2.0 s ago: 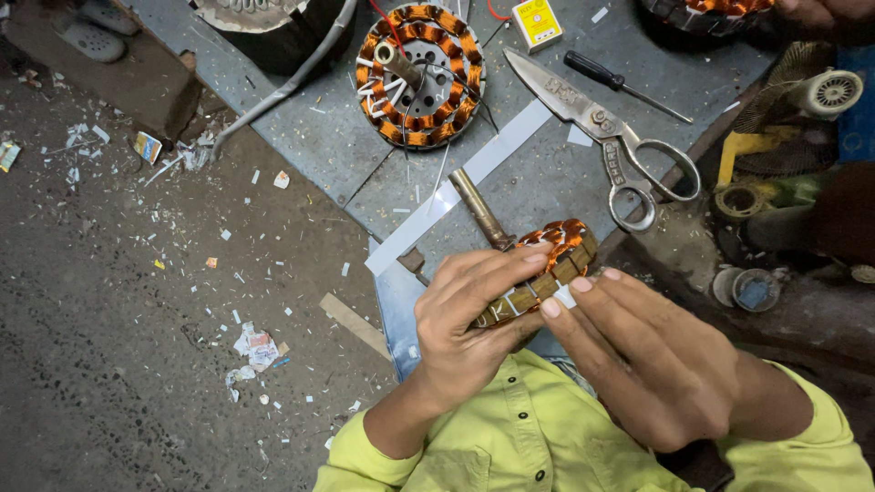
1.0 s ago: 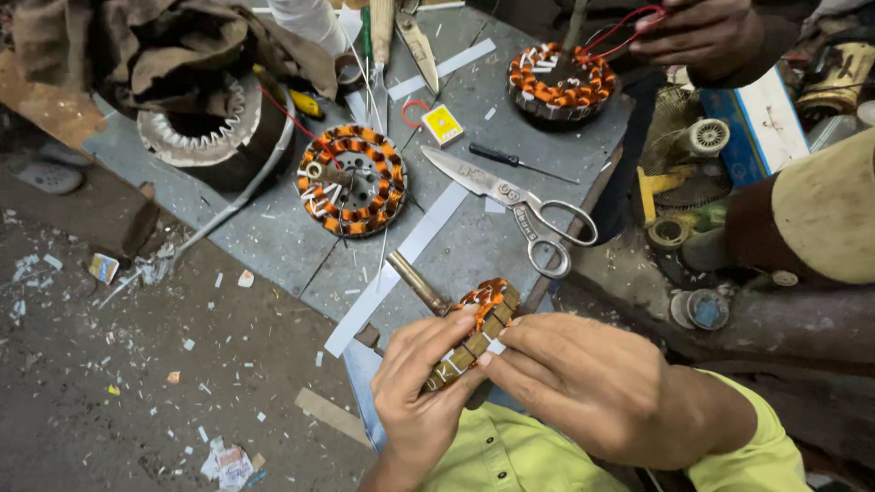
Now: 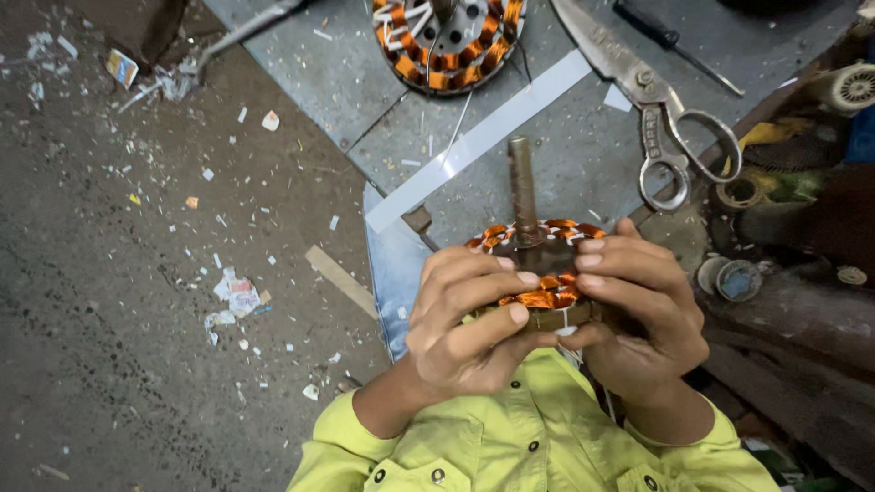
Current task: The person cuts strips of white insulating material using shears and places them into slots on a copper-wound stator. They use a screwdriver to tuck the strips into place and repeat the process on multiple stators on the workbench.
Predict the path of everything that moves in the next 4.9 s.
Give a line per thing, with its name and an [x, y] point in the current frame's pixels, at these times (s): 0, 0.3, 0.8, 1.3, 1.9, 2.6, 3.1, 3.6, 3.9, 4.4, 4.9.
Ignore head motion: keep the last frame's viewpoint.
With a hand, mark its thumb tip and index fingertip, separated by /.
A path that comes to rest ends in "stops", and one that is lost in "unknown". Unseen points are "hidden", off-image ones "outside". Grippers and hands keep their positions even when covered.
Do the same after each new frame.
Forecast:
copper-wound stator with shaft: [537, 271] [540, 277] [540, 277] [539, 267] [532, 269] [541, 192] [534, 203] [547, 202] [542, 202] [539, 204] [541, 196]
black-handled screwdriver: [673, 45] [673, 45] [673, 45] [673, 45] [673, 45] [673, 45] [697, 57] outside [743, 191] [693, 217] [723, 221]
left hand: [562, 339]/[516, 312] [566, 344]/[525, 323] [566, 340]/[526, 319] [558, 331]/[513, 306] [561, 336]/[515, 292] [538, 236]/[492, 199] [550, 261]/[530, 194] [555, 269]/[550, 194] [556, 265]/[549, 196] [561, 251]/[553, 195] [570, 220]/[558, 173]
right hand: [556, 338]/[587, 276] [562, 346]/[598, 294] [561, 338]/[599, 290] [560, 333]/[590, 277] [559, 334]/[590, 275] [714, 112]/[735, 71] [715, 74]/[731, 75] [781, 192]/[871, 169] [651, 224]/[717, 193] [598, 234]/[692, 203] [648, 207]/[750, 191]

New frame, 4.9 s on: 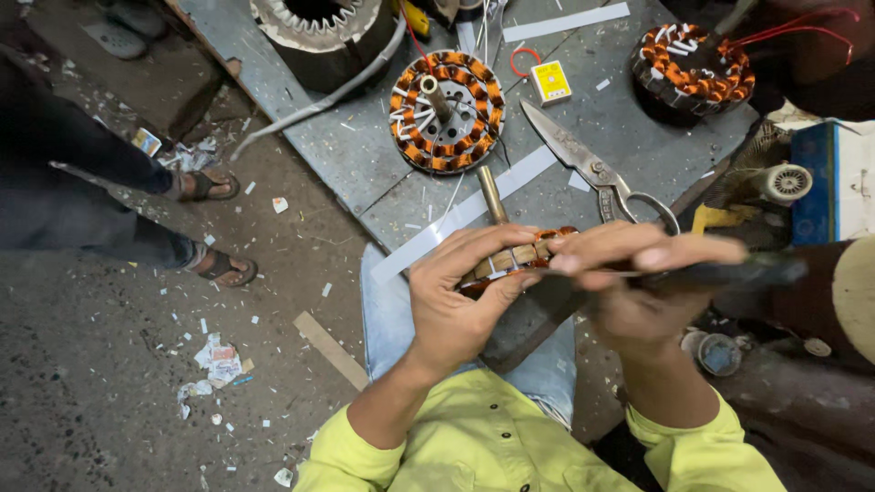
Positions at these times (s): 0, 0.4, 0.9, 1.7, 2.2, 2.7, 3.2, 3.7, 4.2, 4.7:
copper-wound stator with shaft: [517, 260] [522, 268] [526, 265] [549, 206] [535, 204] [510, 199] [500, 194] stops
large metal shears: [602, 174] [602, 174] [602, 174] [602, 174] [603, 184] [628, 179] [555, 378] [452, 339] [381, 299] [386, 297]
black-handled screwdriver: [656, 276] [687, 279] [602, 390] [606, 138] [591, 118] stops
long white insulation strip: [465, 213] [465, 213] [465, 213] [465, 213] [465, 213] [465, 213] [465, 213] [434, 209] [427, 213] [424, 207]
left hand: [536, 273]/[525, 235] [544, 285]/[530, 247] [541, 281]/[526, 244] [547, 186]/[546, 159] [510, 193]/[491, 154] [452, 217]/[435, 167] [354, 269]/[349, 252] [357, 268]/[360, 250] [353, 265]/[346, 248] [342, 263]/[344, 243]
right hand: [593, 261]/[663, 249] [623, 270]/[690, 259] [569, 330]/[592, 317] [618, 156]/[623, 130] [619, 244]/[617, 197] [637, 242]/[658, 173] [531, 390]/[546, 345] [433, 395]/[447, 313] [376, 366]/[385, 273] [373, 353]/[402, 266]

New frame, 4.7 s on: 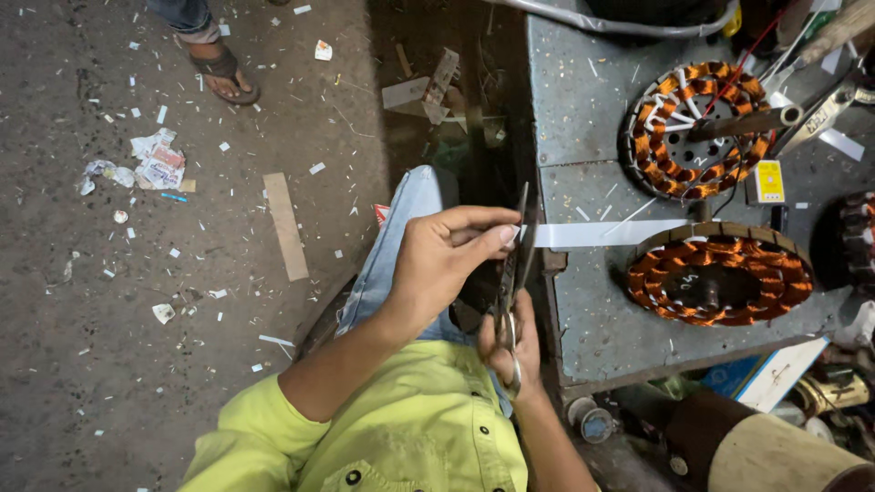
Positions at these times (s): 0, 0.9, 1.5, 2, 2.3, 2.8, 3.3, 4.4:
copper-wound stator with shaft: [719, 273] [719, 273] [719, 273] [719, 273] [719, 273] [719, 273] [719, 273] [710, 351]
large metal shears: [510, 287] [501, 287] [522, 321] [757, 377] [762, 337] [773, 328] [775, 339] [775, 339]
long white insulation strip: [608, 234] [600, 235] [574, 241] stops
small white insulation piece: hidden [500, 238] [482, 225] [494, 261] [523, 282] [612, 364] [683, 402] [724, 468]
left hand: [505, 232]/[513, 212] [501, 244]/[499, 203] [489, 230]/[497, 204] [488, 262]/[490, 244] [514, 282]/[517, 265] [601, 363]/[607, 344] [696, 331]/[741, 297] [710, 380]/[744, 336]
right hand: [478, 337]/[516, 255] [445, 348]/[492, 255] [499, 363]/[524, 297] [701, 416]/[794, 390] [721, 378]/[796, 341] [738, 396]/[762, 368] [689, 413]/[702, 406] [726, 471]/[760, 472]

